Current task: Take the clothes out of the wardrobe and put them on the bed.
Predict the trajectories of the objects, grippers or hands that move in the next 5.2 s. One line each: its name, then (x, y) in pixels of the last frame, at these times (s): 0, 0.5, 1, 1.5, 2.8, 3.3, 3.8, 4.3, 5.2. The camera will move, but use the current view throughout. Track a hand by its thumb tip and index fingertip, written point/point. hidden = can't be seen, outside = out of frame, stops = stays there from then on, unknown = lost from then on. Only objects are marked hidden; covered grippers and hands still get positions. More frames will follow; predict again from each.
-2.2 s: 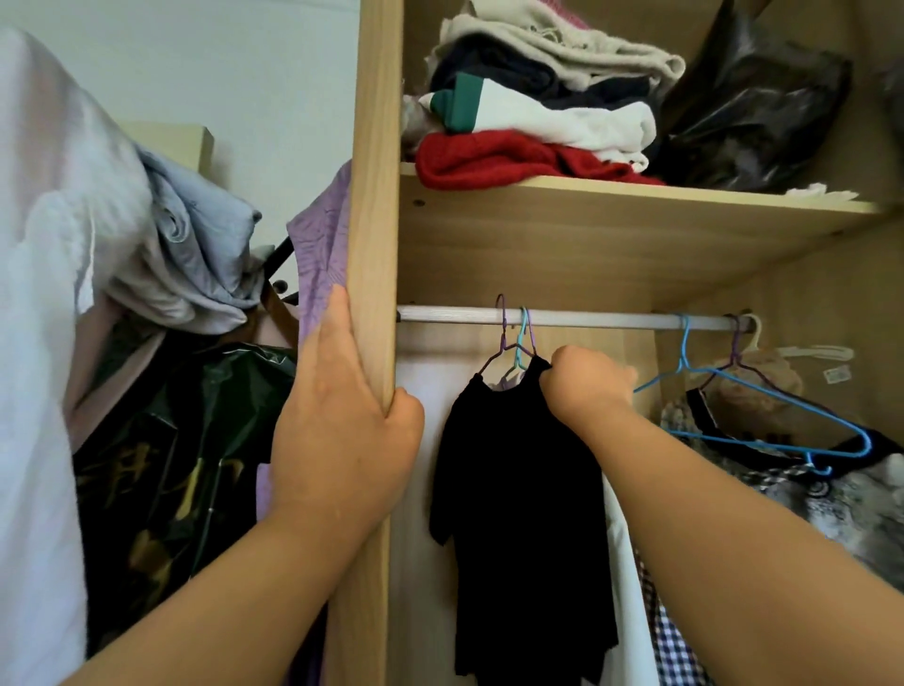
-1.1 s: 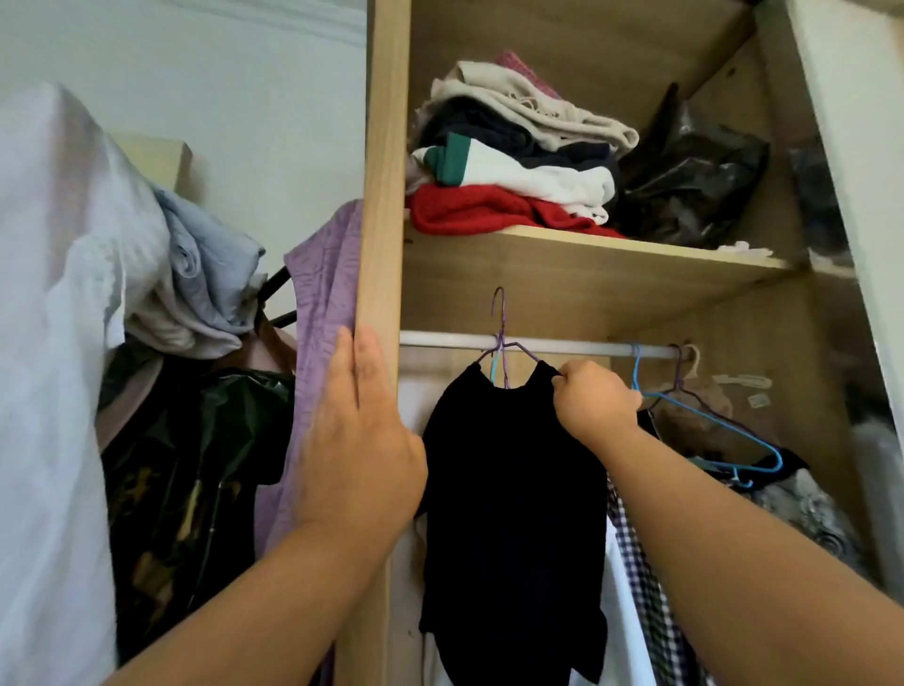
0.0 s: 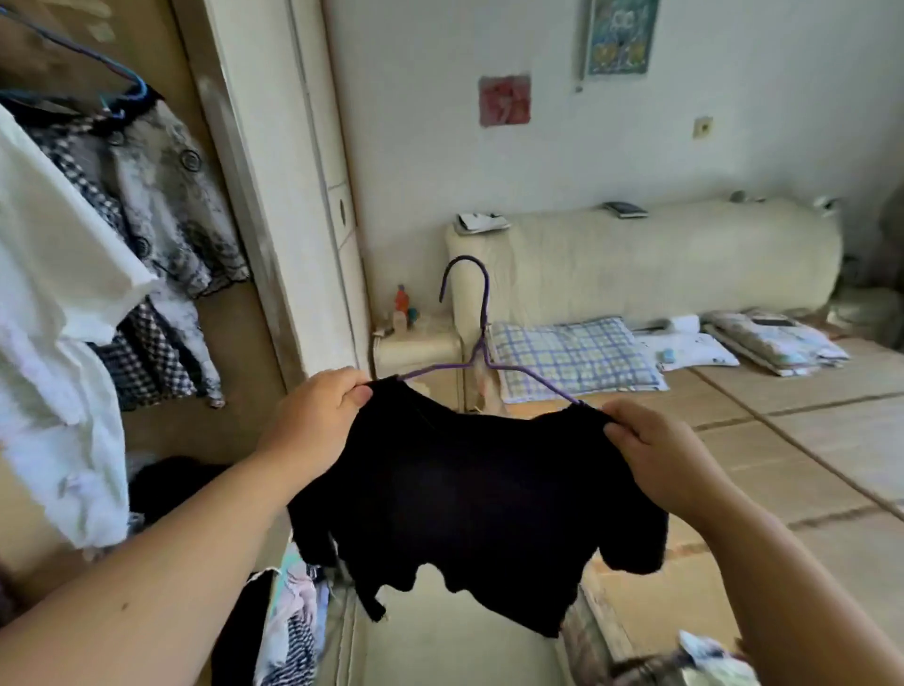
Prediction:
black T-shirt on purple hanger: (480, 502) outside outside outside hidden hidden hidden hidden hidden
small floral dress with purple trim on teal hanger: outside outside outside outside outside outside outside outside (418, 414)
left hand: (365, 381)/(377, 392) (731, 606)/(737, 622) (897, 676)/outside outside/(835, 652) outside unknown
right hand: (600, 426)/(590, 431) outside outside outside outside outside outside outside (482, 300)/(476, 305)

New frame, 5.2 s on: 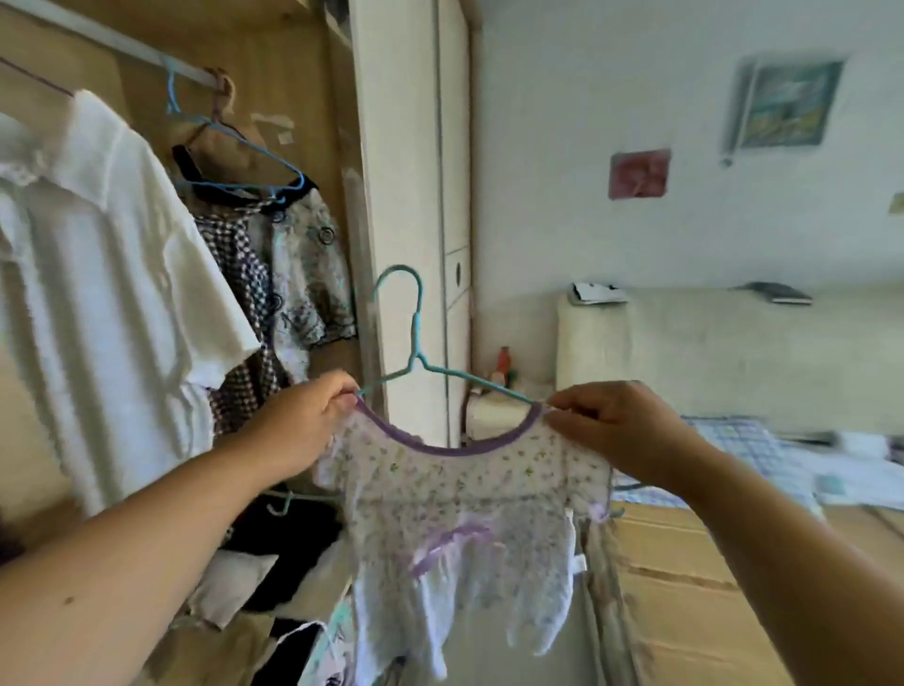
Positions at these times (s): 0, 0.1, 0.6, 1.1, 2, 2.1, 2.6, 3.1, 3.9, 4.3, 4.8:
small floral dress with purple trim on teal hanger: (459, 530) (488, 609) outside hidden outside hidden hidden hidden hidden hidden hidden
white collared shirt on purple hanger: (106, 311) (106, 311) (106, 311) (106, 311) (106, 311) (106, 311) (106, 311) (106, 311) (77, 258) (144, 249) (345, 396)
left hand: (355, 392)/(355, 406) (388, 439)/(390, 449) outside outside outside outside (359, 467)/(352, 384) outside outside outside (238, 290)/(206, 243)
right hand: (547, 420)/(540, 424) (596, 499)/(593, 506) unknown

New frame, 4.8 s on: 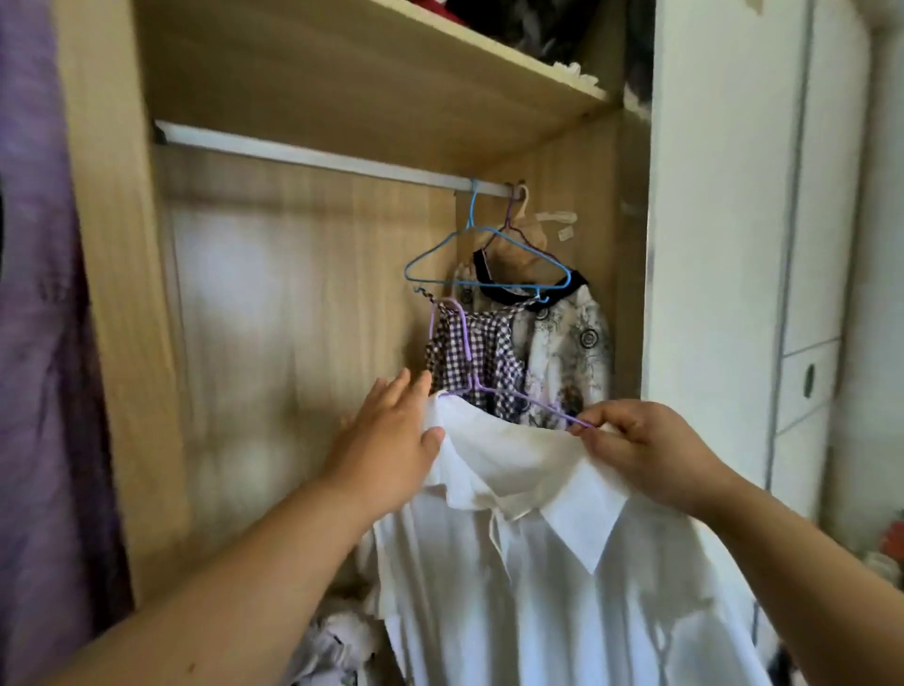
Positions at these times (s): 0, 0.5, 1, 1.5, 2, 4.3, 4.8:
white collared shirt on purple hanger: (544, 580) outside hidden hidden hidden hidden hidden
black-trimmed patterned white blouse on purple hanger: (565, 354) (565, 354) hidden hidden hidden hidden (498, 355)
checkered camisole on blue hanger: (477, 361) (477, 361) hidden hidden hidden hidden (458, 348)
left hand: (440, 421)/(427, 366) outside unknown
right hand: (579, 434)/(574, 445) outside unknown

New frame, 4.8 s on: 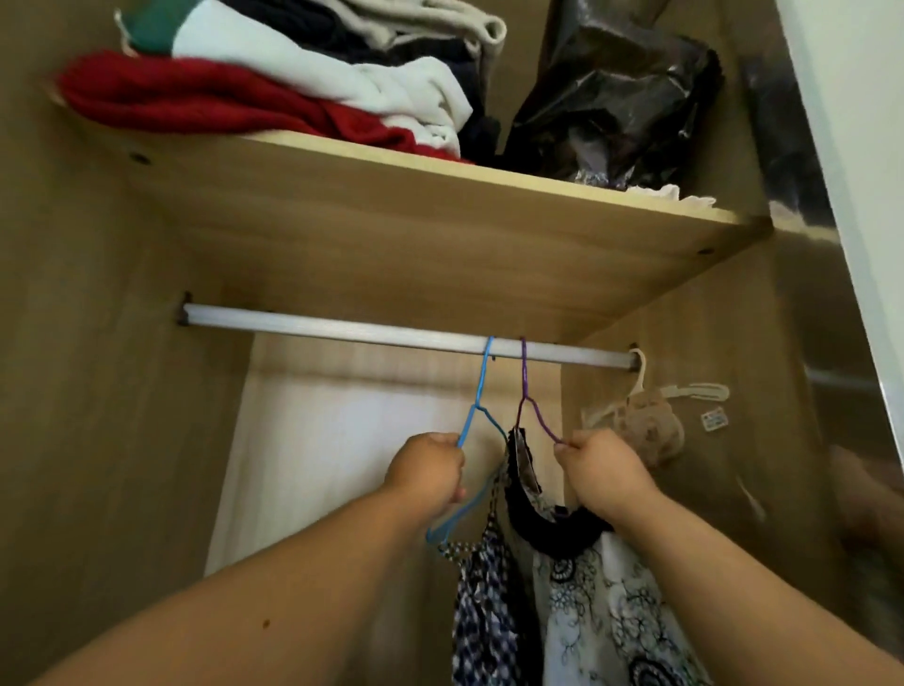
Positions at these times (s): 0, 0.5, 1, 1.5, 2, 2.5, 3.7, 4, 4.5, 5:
black-trimmed patterned white blouse on purple hanger: (600, 615) (398, 612) (326, 618) outside outside hidden hidden hidden hidden hidden
checkered camisole on blue hanger: (487, 615) (268, 622) (115, 680) outside stops
left hand: (453, 455)/(473, 438) (278, 455)/(301, 439) (235, 434)/(231, 384) (372, 436)/(382, 370) (491, 603)/(488, 636) unknown
right hand: (559, 442)/(557, 468) (391, 441)/(390, 446) (400, 420)/(390, 424) (536, 437)/(525, 436) outside unknown

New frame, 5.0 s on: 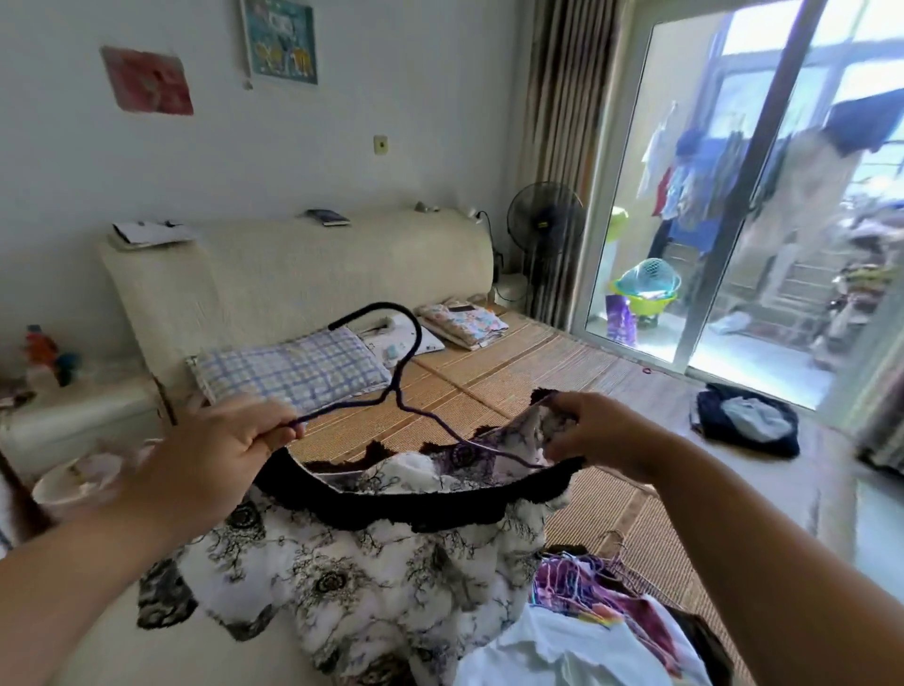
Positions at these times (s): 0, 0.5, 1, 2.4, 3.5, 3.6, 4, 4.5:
black-trimmed patterned white blouse on purple hanger: (381, 573) (368, 641) (430, 685) (544, 670) hidden hidden hidden hidden
left hand: (290, 435)/(300, 442) (349, 445)/(360, 444) (355, 468)/(359, 476) (475, 612)/(467, 574) unknown
right hand: (545, 461)/(530, 428) (485, 485)/(486, 438) (619, 524)/(625, 536) (557, 619)/(559, 584) unknown

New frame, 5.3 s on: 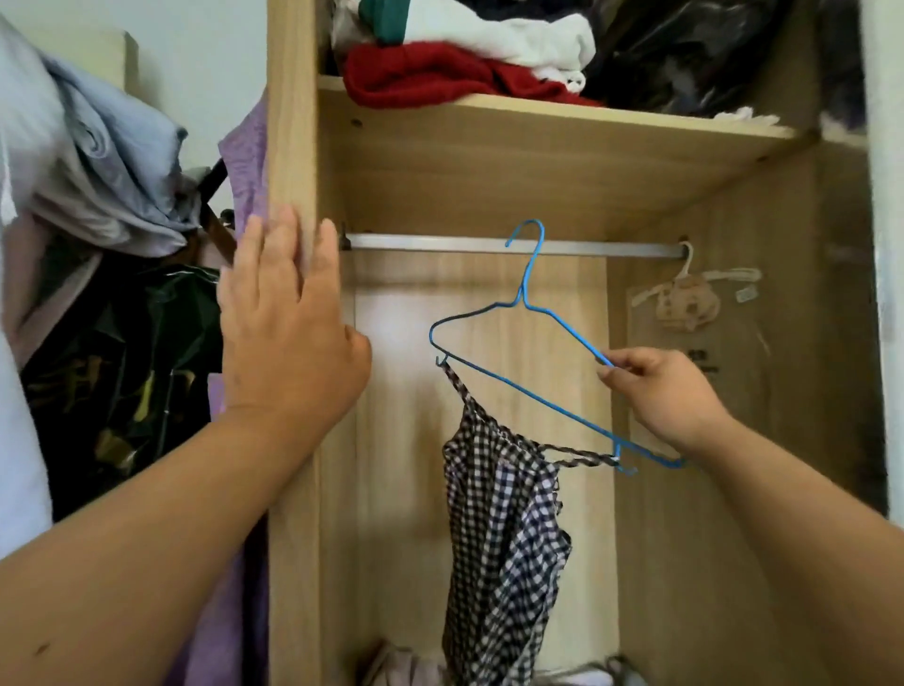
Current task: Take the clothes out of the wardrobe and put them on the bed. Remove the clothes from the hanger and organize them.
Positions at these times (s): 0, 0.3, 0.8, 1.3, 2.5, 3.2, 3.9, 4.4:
checkered camisole on blue hanger: (501, 552) outside hidden hidden hidden hidden hidden hidden
left hand: (339, 334)/(313, 231) (604, 514)/(591, 419) outside unknown
right hand: (599, 364)/(591, 360) outside/(901, 564) unknown

